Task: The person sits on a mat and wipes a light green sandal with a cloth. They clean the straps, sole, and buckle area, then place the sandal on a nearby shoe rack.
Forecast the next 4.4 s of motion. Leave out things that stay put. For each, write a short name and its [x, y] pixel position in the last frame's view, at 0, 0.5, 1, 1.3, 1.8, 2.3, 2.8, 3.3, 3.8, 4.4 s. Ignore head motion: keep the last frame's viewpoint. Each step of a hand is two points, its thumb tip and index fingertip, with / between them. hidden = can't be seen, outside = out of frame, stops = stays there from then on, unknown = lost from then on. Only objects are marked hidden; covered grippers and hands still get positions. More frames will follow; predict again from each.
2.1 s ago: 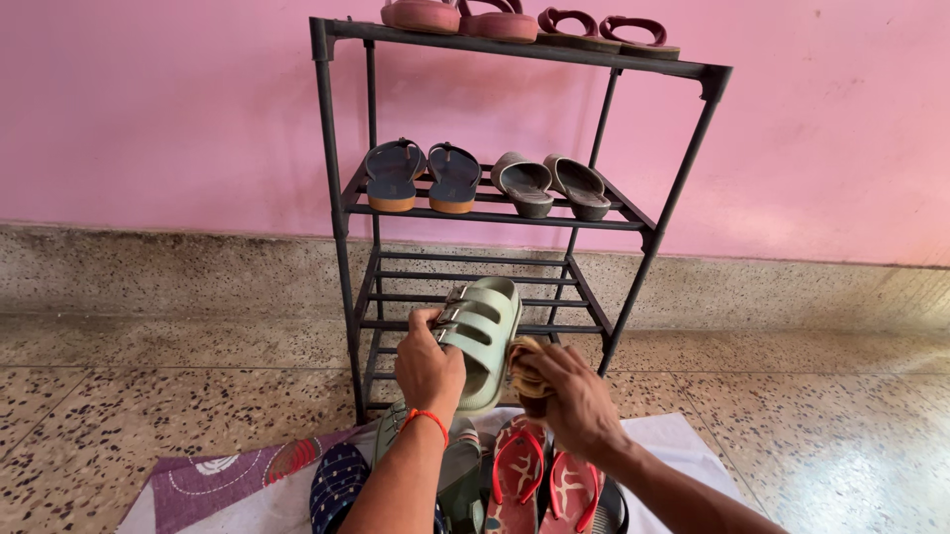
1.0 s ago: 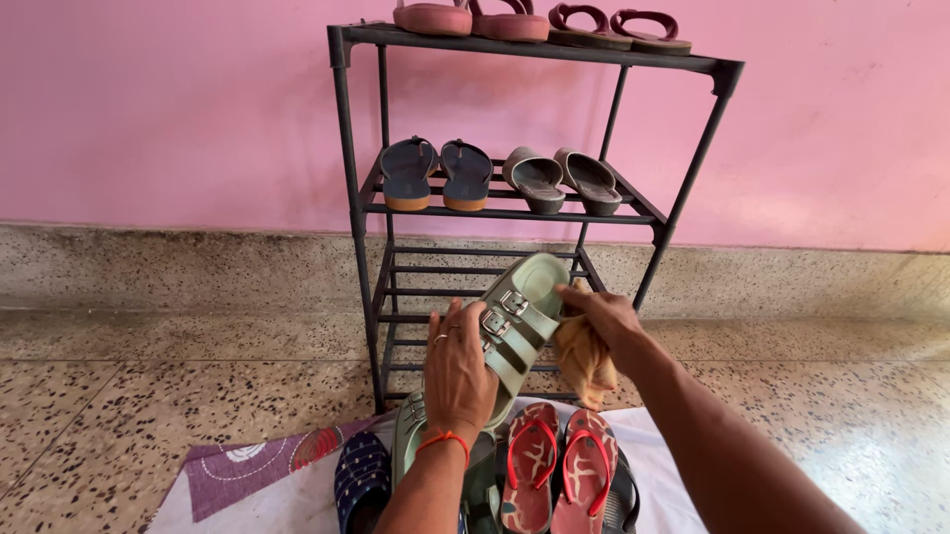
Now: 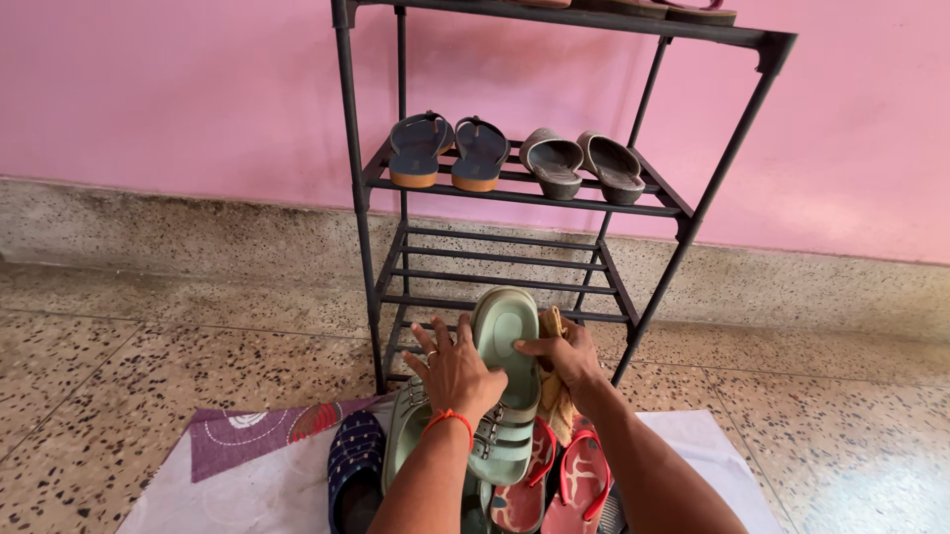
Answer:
light green buckled sandal: [503, 383] [479, 363] [443, 349] [438, 364] [426, 377] [421, 390] [433, 399] [437, 399] [432, 402] [452, 376]
tan cloth: [555, 377] [539, 379] [537, 358] [517, 318] [523, 354] [516, 323] [513, 322] [530, 360] [531, 331] [566, 368]
left hand: [494, 377]/[460, 316] [473, 365]/[454, 297] [450, 345]/[445, 275] [448, 351]/[446, 286] [456, 351]/[456, 299] [468, 342]/[465, 311] [475, 338]/[467, 315] [479, 353]/[477, 309] [482, 346]/[471, 302] [472, 341]/[474, 296]
right hand: [525, 348]/[530, 332] [515, 346]/[520, 329] [519, 328]/[530, 311] [518, 287]/[517, 277] [527, 317]/[514, 293] [485, 331]/[470, 308] [485, 324]/[472, 307] [530, 323]/[520, 304] [479, 340]/[468, 310] [565, 323]/[553, 319]

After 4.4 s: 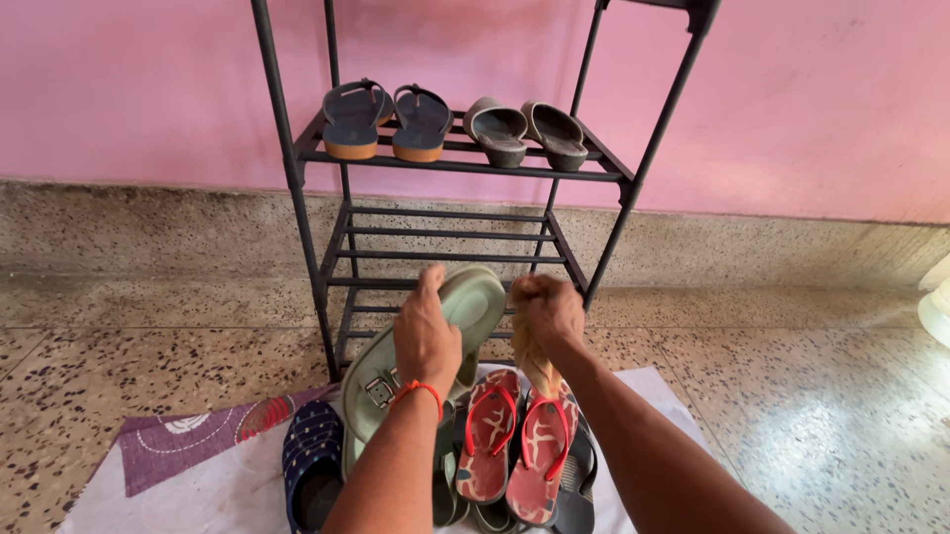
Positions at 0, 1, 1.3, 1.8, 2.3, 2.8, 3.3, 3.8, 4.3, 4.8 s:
light green buckled sandal: [422, 353] [396, 363] [388, 367] [397, 367] [400, 359] [397, 365] [400, 364] [408, 361] [446, 352] [509, 347]
tan cloth: [533, 338] [504, 336] [500, 302] [511, 340] [520, 317] [474, 288] [473, 280] [480, 277] [535, 345] [562, 338]
left hand: [440, 316]/[440, 270] [434, 329]/[439, 277] [440, 313]/[429, 269] [438, 321]/[442, 271] [428, 322]/[432, 278] [442, 320]/[442, 275] [435, 312]/[435, 271] [445, 309]/[436, 271] [423, 309]/[412, 274] [487, 318]/[467, 279]
right hand: [531, 293]/[518, 291] [493, 312]/[476, 286] [442, 319]/[429, 296] [499, 312]/[488, 286] [525, 274]/[506, 253] [480, 301]/[466, 271] [482, 296]/[462, 266] [485, 294]/[467, 266] [534, 299]/[519, 297] [525, 294]/[533, 293]

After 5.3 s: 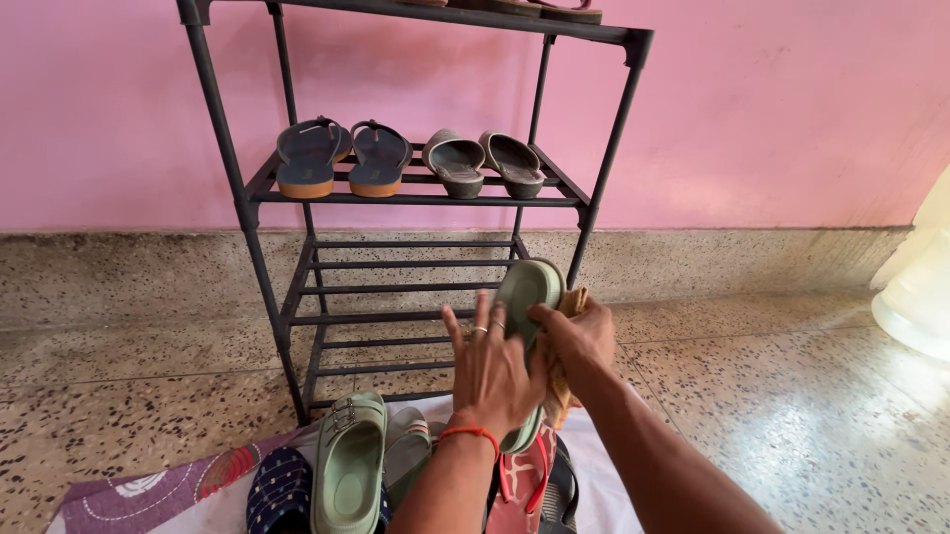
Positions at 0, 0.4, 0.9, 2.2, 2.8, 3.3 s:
light green buckled sandal: [520, 353] [520, 371] [501, 397] [465, 401] [497, 393] [491, 395]
tan cloth: [561, 362] [559, 380] [566, 351] [543, 383] [559, 344] [554, 359]
left hand: [537, 345]/[519, 341] [539, 372]/[518, 370] [511, 371]/[511, 368] [484, 352]/[472, 345] [512, 350]/[508, 356] [507, 347]/[497, 343]
right hand: [534, 314]/[552, 315] [530, 328]/[548, 330] [573, 312]/[555, 296] [532, 364]/[504, 351] [558, 328]/[541, 306] [560, 345]/[533, 316]

